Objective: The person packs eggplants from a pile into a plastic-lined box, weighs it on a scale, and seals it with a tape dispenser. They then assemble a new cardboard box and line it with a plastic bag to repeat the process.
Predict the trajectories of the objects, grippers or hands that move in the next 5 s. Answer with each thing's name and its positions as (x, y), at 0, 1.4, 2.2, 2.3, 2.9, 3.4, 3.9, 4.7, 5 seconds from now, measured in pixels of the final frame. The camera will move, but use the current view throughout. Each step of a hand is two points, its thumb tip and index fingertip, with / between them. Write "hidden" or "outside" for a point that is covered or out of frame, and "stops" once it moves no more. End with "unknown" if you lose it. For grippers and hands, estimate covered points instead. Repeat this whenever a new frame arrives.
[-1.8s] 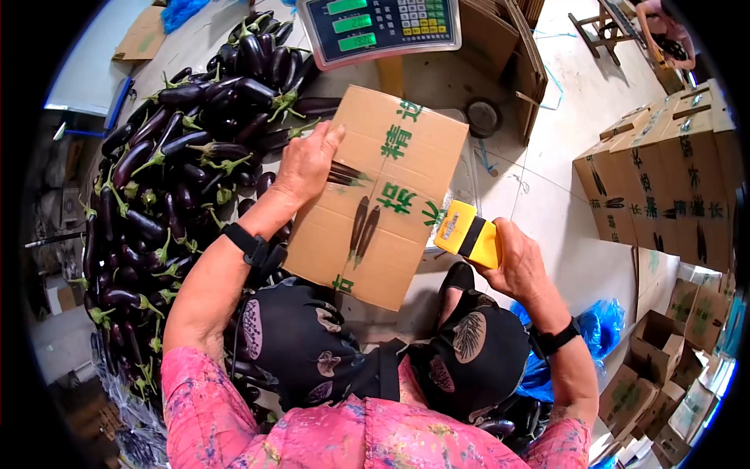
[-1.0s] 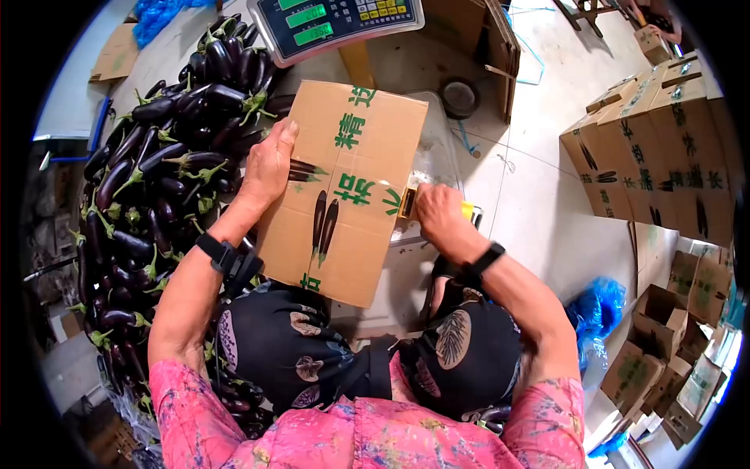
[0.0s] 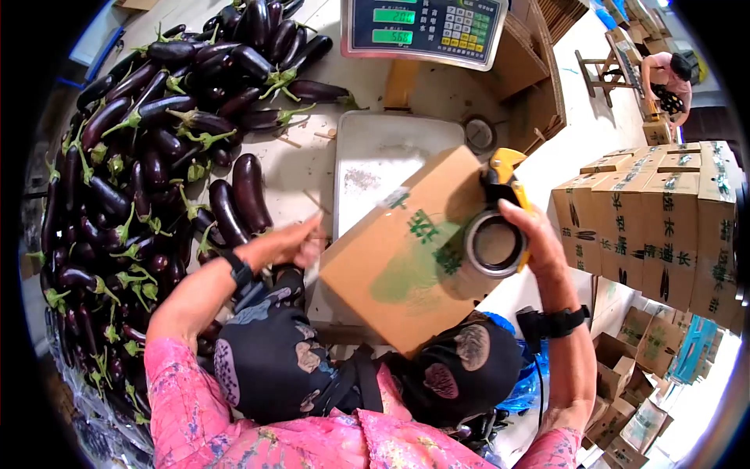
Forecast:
filled cardboard box with green printed tape: (410, 249) (401, 220) (411, 221) stops
yellow tape dispenser: (499, 213) (525, 261) (535, 247) (500, 232) (398, 184) (390, 196) (340, 188) (356, 191) (355, 194)
left hand: (319, 214)/(329, 234) (464, 212)/(474, 171) (492, 166)/(480, 180) (461, 160)/(463, 176) (358, 140)/(371, 159) (235, 135)/(239, 143) (246, 148)/(252, 158) (328, 173)/(328, 177) (334, 181)/(328, 175)
right hand: (505, 205)/(494, 199) (532, 249)/(515, 237) (500, 270)/(542, 210) (472, 266)/(522, 196) (414, 235)/(459, 172) (418, 248)/(449, 188) (378, 229)/(401, 178) (384, 224)/(392, 174) (386, 226)/(391, 171)

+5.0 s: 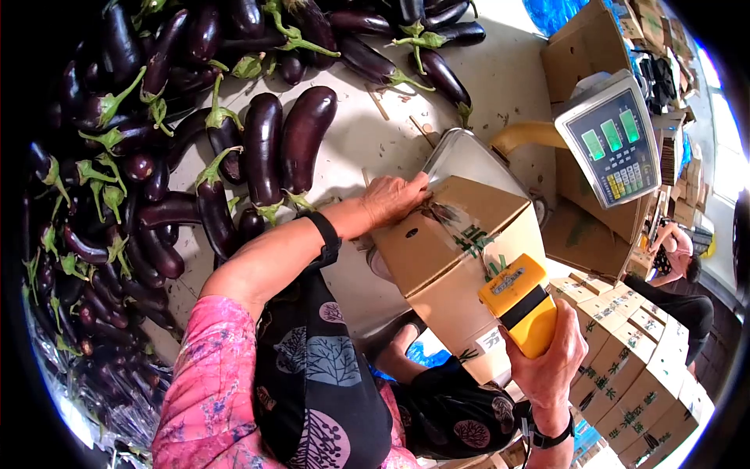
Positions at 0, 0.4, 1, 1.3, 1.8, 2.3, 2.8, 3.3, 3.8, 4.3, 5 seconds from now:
filled cardboard box with green printed tape: (459, 267) (459, 267) (463, 290) (468, 290) (503, 311) (508, 321) (501, 320) (501, 319) (513, 336) (523, 351) (506, 319)
yellow tape dispenser: (520, 305) (526, 312) (509, 288) (505, 296) (512, 357) (485, 335) (459, 323) (476, 326) (452, 353) stops
left hand: (418, 194)/(416, 183) (455, 179)/(457, 157) (538, 233)/(537, 187) (537, 235)/(544, 191) (537, 228)/(541, 193) (543, 224)/(543, 188) (545, 217)/(532, 180) (546, 221)/(532, 183) (535, 251)/(567, 215) (532, 305)/(564, 289) (501, 200)/(504, 197)
right hand: (508, 330)/(552, 301) (510, 331)/(550, 303) (510, 331)/(556, 305) (518, 356)/(563, 332) (517, 383)/(543, 372) (490, 359)/(515, 350) (470, 346)/(487, 342) (485, 325)/(492, 317) (536, 348)/(555, 336) (531, 332)/(562, 317) (566, 335)/(554, 303)

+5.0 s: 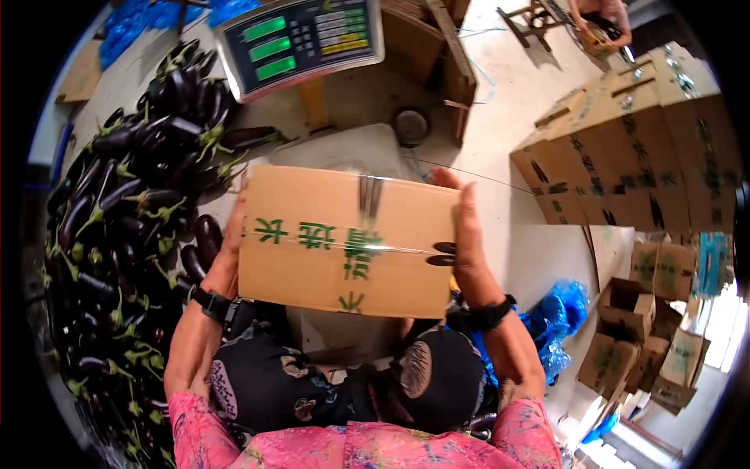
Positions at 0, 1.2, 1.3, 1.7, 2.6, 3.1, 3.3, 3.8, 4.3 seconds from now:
filled cardboard box with green printed tape: (349, 242) (535, 235) (545, 224) (557, 204) stops
cardboard box marked 5+: (461, 64) (461, 64) (461, 64) (461, 64) (457, 30) (473, 55) (499, 103) (541, 115) (448, 180)
flattened cardboard box: hidden (464, 41) (464, 41) (464, 41) (464, 22) (452, 29) (470, 17) (444, 49) (444, 49)
left hand: (249, 184)/(275, 171) (492, 159)/(492, 186) (516, 186)/(502, 187) (498, 206)/(487, 179) (485, 93)/(471, 92) (472, 87)/(460, 83) (463, 60)/(444, 61) (373, 104)/(367, 99) (108, 153)/(165, 126)
right hand: (474, 184)/(439, 172) (562, 271)/(546, 263) (564, 273)/(548, 263) (550, 259)/(551, 262) (488, 68)/(485, 72) (519, 107)/(523, 98) (548, 160)/(554, 144) (591, 170)/(587, 155) outside/(546, 453)

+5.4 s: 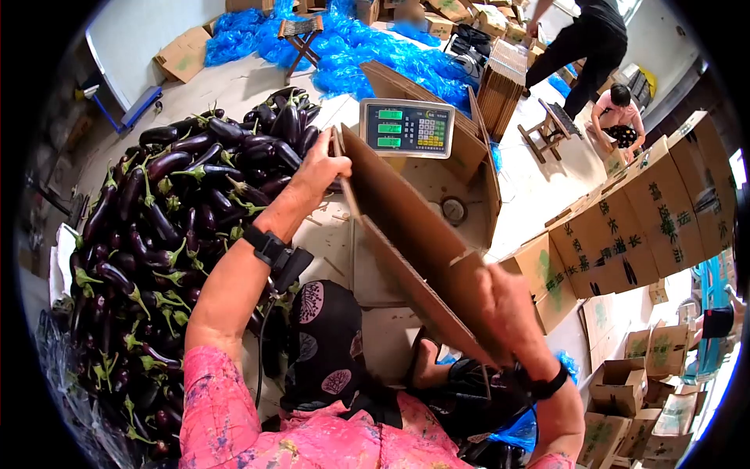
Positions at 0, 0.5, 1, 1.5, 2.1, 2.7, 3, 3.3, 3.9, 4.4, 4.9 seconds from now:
yellow tape dispenser: (477, 337) (477, 337) (477, 337) (477, 337) (477, 337) (477, 337) (477, 337) (477, 337) (470, 339) (549, 269) (442, 204)
cardboard box marked 5+: (416, 246) (396, 247) (388, 247) (385, 249) (386, 255) (392, 256) (390, 255) (389, 256) (390, 270) (396, 265) (397, 265)
left hand: (346, 165)/(345, 132) (366, 249)/(363, 219) (251, 192)/(307, 189) (331, 197)/(322, 181) (349, 184)/(356, 183) (356, 187)/(356, 187) (355, 188)/(357, 188) (359, 189)/(360, 190) (375, 191)/(374, 194) (364, 192)/(367, 180) (358, 193)/(360, 192)
right hand: (482, 270)/(486, 279) (472, 231)/(480, 216) (373, 270)/(361, 233) (430, 214)/(448, 202) (388, 284)/(407, 233) (454, 303)/(472, 295) (426, 374)/(433, 367) (512, 324)/(508, 315) (477, 345)/(480, 337) (544, 285)/(543, 267) (431, 238)/(455, 197)

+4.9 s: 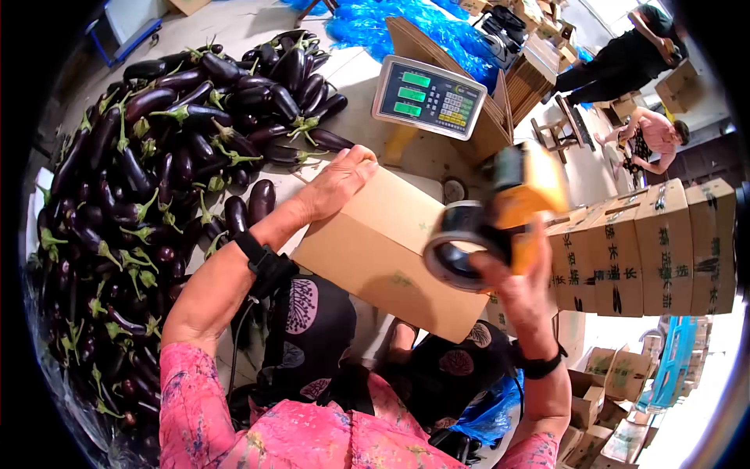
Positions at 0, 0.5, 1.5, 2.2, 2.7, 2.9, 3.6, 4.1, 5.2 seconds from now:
yellow tape dispenser: (495, 220) (440, 221) (416, 232) (417, 231) (411, 235) (409, 232) (407, 226) (510, 302) (495, 323)
cardboard box marked 5+: (393, 249) (392, 252) (392, 252) (392, 252) (392, 252) (391, 252) (378, 255) (410, 254) (432, 262)
left hand: (370, 167)/(371, 165) (365, 153)/(370, 152) (262, 149)/(262, 161) (321, 190)/(318, 191) (332, 201)/(332, 198) (343, 193)/(352, 182) (376, 183)/(379, 166) (386, 173)/(381, 149) (396, 170)/(394, 151)
right hand: (470, 257)/(500, 208) (421, 264)/(454, 214) (413, 272)/(445, 229) (415, 268)/(444, 222) (413, 268)/(437, 228) (417, 266)/(437, 225) (421, 264)/(448, 227) (507, 324)/(528, 298) (486, 335)/(504, 321)

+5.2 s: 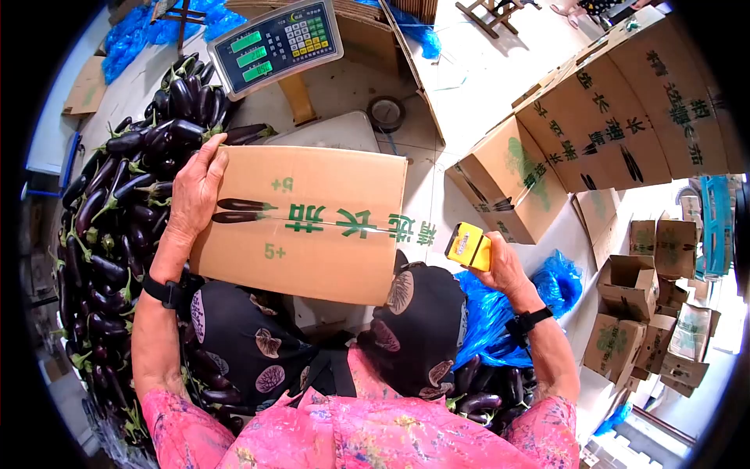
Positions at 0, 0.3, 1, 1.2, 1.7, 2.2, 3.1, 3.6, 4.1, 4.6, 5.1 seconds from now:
yellow tape dispenser: (470, 246) (430, 234) (427, 236) (433, 267) stops
cardboard box marked 5+: (300, 223) (299, 224) (312, 213) (319, 199) (294, 199) (239, 216) (275, 211) (306, 215) (331, 241) stops
left hand: (223, 152)/(223, 131) (224, 152)/(225, 132) (223, 145)/(226, 130) (225, 136)/(227, 123) (201, 134)/(203, 132) (149, 189)/(168, 173) (216, 202)/(229, 171) (263, 206)/(278, 207) (248, 252)/(258, 253) (193, 235)/(195, 223) (209, 225)/(212, 200)
right hand: (468, 262)/(483, 238) (458, 247)/(461, 232) (433, 233)/(444, 216) (444, 157)/(437, 137) (391, 168)/(380, 172) (390, 114)/(363, 103) (353, 166)/(348, 173) (363, 193)/(358, 203) (452, 352)/(446, 343) (487, 342)/(490, 352) (515, 349)/(516, 349)

